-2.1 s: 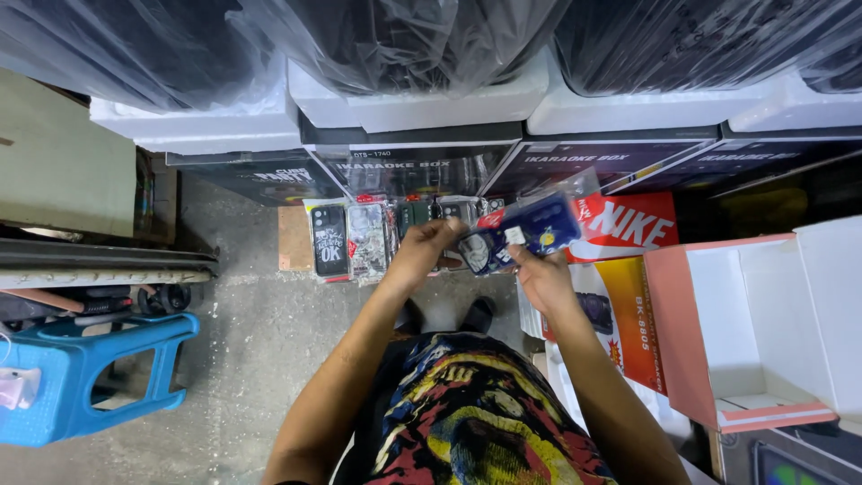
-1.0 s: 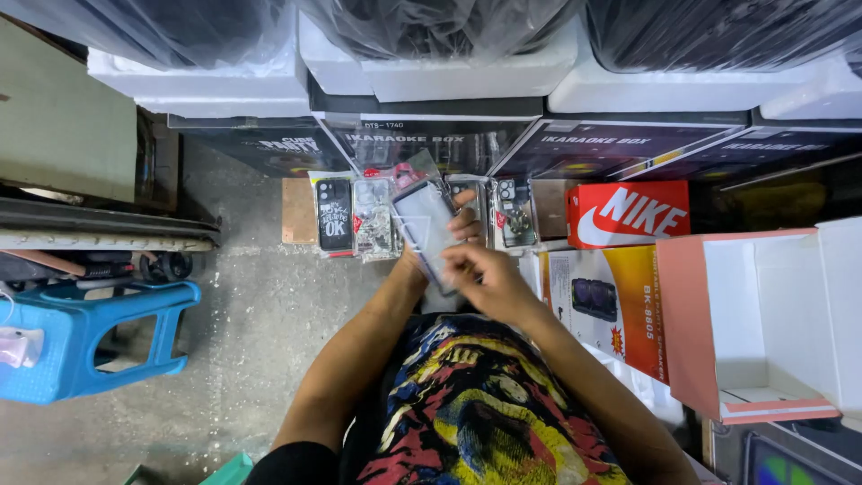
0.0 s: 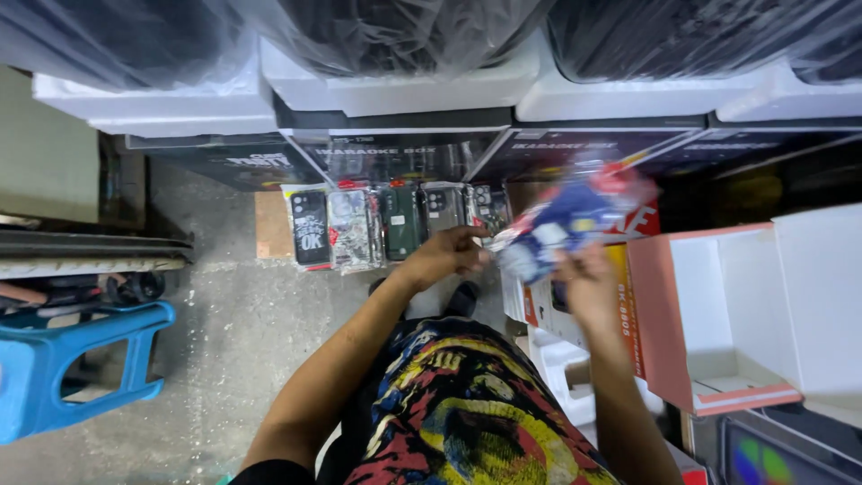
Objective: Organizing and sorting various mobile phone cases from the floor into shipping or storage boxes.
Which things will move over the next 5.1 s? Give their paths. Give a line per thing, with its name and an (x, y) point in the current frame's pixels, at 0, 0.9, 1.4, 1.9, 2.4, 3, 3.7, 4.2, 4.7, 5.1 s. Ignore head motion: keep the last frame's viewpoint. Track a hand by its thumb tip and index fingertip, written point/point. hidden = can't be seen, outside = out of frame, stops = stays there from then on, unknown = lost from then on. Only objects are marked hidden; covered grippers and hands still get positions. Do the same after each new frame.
navy patterned phone case in bag: (559, 232) (710, 271) (696, 266) stops
green phone case in red-tag bag: (400, 221) (400, 221) (400, 221) (400, 221) (400, 221) (400, 221) (400, 221) (385, 231) (394, 236) (410, 241)
left hand: (484, 254)/(486, 236) (465, 253)/(467, 248) (638, 277)/(661, 237) (639, 298)/(676, 267) (633, 287)/(682, 252) (551, 285)/(556, 263) (406, 284)/(394, 265) (417, 283)/(412, 261) (407, 292)/(422, 276) (415, 253)/(405, 237)
right hand: (561, 252)/(565, 243) (708, 282)/(700, 279) (688, 274)/(681, 290) (679, 273)/(686, 298) (679, 271)/(681, 300) (647, 243)/(644, 243) (410, 270)/(409, 266) (410, 263)/(415, 251) (416, 254)/(424, 251) (452, 262)/(451, 254)

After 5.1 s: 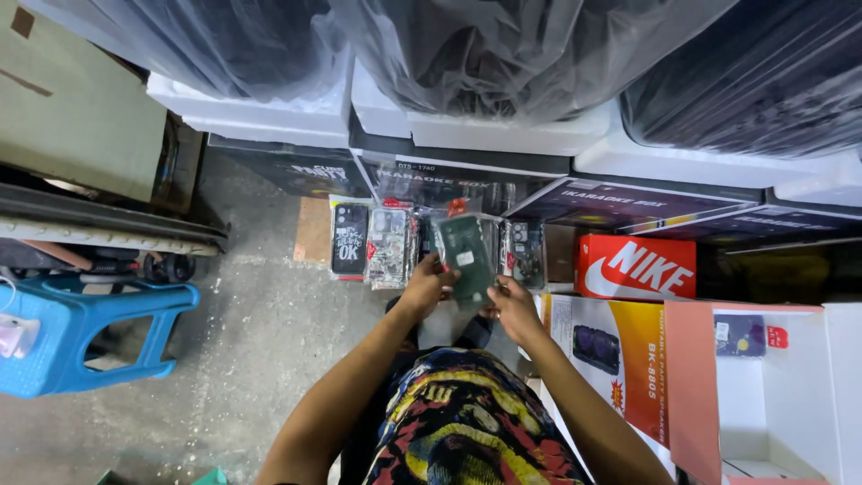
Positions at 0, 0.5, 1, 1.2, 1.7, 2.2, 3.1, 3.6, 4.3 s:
green phone case in red-tag bag: (466, 260) (505, 300) (504, 296) (508, 295) (525, 296) (535, 287) (439, 314) (450, 301) (482, 301)
left hand: (457, 272)/(449, 254) (498, 307)/(503, 290) (496, 226)/(506, 243) (496, 226)/(506, 244) (525, 274)/(525, 270) (505, 320)/(508, 302) (448, 332)/(448, 316) (417, 276)/(421, 278) (449, 260)/(457, 263)
right hand: (490, 285)/(489, 278) (527, 254)/(518, 251) (516, 248)/(517, 244) (533, 245)/(525, 258) (565, 239)/(555, 239) (590, 236)/(577, 237) (461, 335)/(457, 327) (473, 329)/(473, 309) (507, 309)/(508, 295)

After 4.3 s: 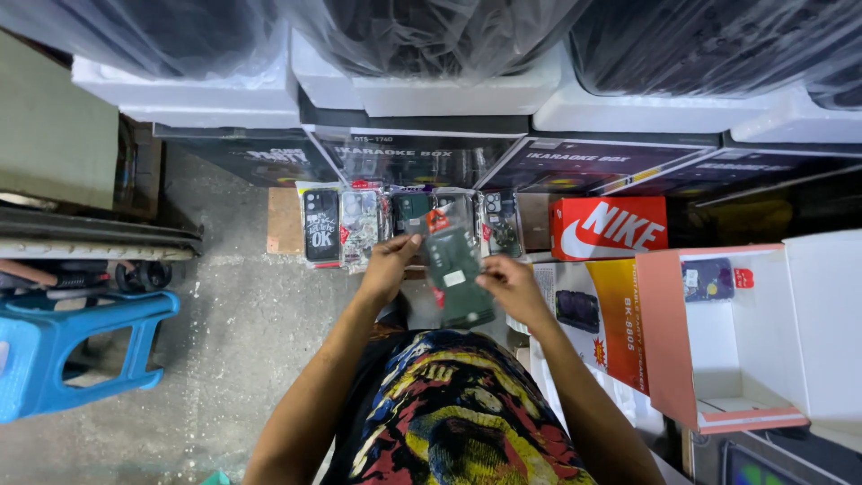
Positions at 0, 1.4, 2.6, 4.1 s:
green phone case in red-tag bag: (457, 276) (732, 288) (711, 283) (694, 283)
left hand: (416, 237)/(426, 240) (427, 263)/(431, 261) (407, 280)/(409, 278) (395, 285)/(398, 283)
right hand: (478, 280)/(480, 267) (719, 310)/(730, 309) (683, 295)/(708, 272) (476, 271)/(476, 259)

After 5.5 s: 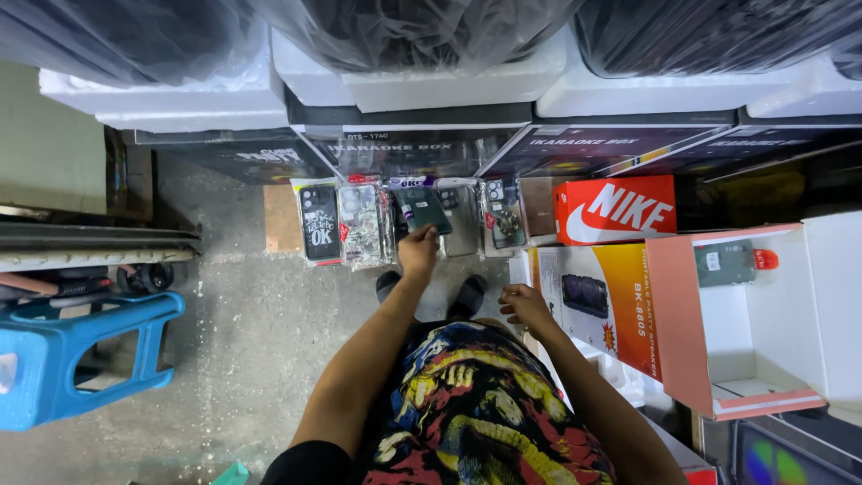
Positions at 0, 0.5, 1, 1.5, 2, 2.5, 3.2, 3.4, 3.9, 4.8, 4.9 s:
green phone case in purple UKC bag: (424, 213) (454, 214) (481, 222) (486, 223) (498, 237) (499, 248) (510, 227) (526, 227) (575, 224) (462, 230) (458, 228)
black phone case in purple UKC bag: hidden (411, 215) (411, 215) (411, 215) (413, 213) (413, 216) (436, 231) (437, 232) (430, 237) (410, 260) (409, 263)
left hand: (436, 228)/(437, 221) (455, 248)/(460, 234) (438, 253)/(443, 248) (437, 260)/(441, 257) (409, 237)/(417, 239) (410, 238)/(416, 240) (435, 260)/(437, 259) (435, 264)/(436, 260) (424, 272)/(423, 267) (404, 296)/(404, 292) (402, 300)/(402, 295)
right hand: (501, 293)/(500, 289) (483, 248)/(476, 246) (484, 253)/(487, 239) (487, 252)/(490, 241) (503, 267)/(504, 254) (505, 278)/(506, 267) (509, 259)/(512, 244) (525, 259)/(528, 245) (585, 248)/(593, 238) (478, 251)/(483, 241) (472, 250)/(474, 241)

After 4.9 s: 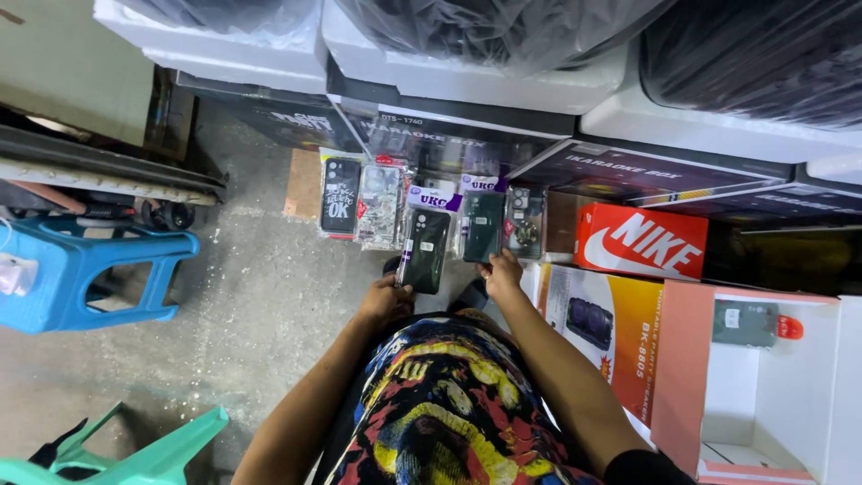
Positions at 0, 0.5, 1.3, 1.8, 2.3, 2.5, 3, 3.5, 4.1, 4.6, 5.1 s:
black phone case in purple UKC bag: (427, 251) (447, 253) (460, 205) stops
clear phone case with white insert: (430, 207) (430, 207) (430, 207) (430, 207) (430, 207) (441, 204) (448, 217) (465, 266) (470, 252) (470, 239) (458, 236)
left hand: (411, 285)/(413, 281) (428, 283)/(432, 280) (417, 266)/(421, 262) (432, 243)/(440, 246) (436, 228)/(442, 227) (433, 218)/(438, 229) (443, 239)/(450, 244) (450, 251)/(454, 253) (447, 181)/(464, 189) (454, 244)/(455, 234) (447, 264)/(448, 259)
right hand: (491, 251)/(495, 242) (482, 266)/(482, 262) (487, 254)/(488, 253) (490, 276)/(491, 269) (526, 313)/(526, 305) (520, 301)/(516, 293) (511, 259)/(503, 259) (470, 265)/(472, 252) (483, 221)/(482, 224) (503, 214)/(497, 210) (472, 243)/(473, 228)

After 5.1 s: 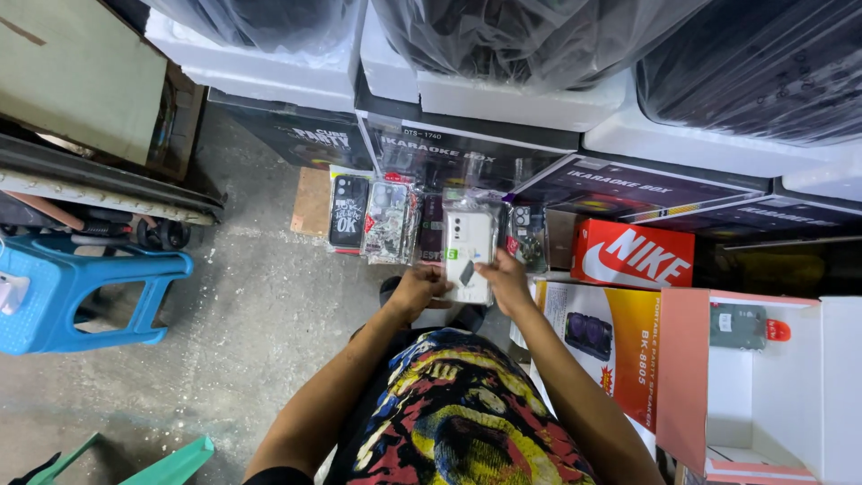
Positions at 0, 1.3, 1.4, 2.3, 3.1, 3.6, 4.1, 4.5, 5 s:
clear phone case with white insert: (469, 256) (468, 262) (465, 265) (476, 262) (483, 278) (504, 264) (650, 287) (780, 352) (768, 344)
left hand: (452, 284)/(453, 280) (450, 297)/(449, 285) (450, 298)/(449, 286) (465, 306)/(460, 301) (462, 314)/(464, 298) (458, 266)/(458, 266) (455, 266)/(459, 264) (452, 281)/(455, 278) (459, 293)/(461, 290)
right hand: (476, 264)/(476, 250) (479, 270)/(479, 267) (478, 273)/(478, 270) (491, 268)/(488, 260) (496, 268)/(496, 256) (531, 264)/(530, 255) (692, 303)/(708, 291) (823, 379)/(814, 358) (787, 358)/(780, 355)

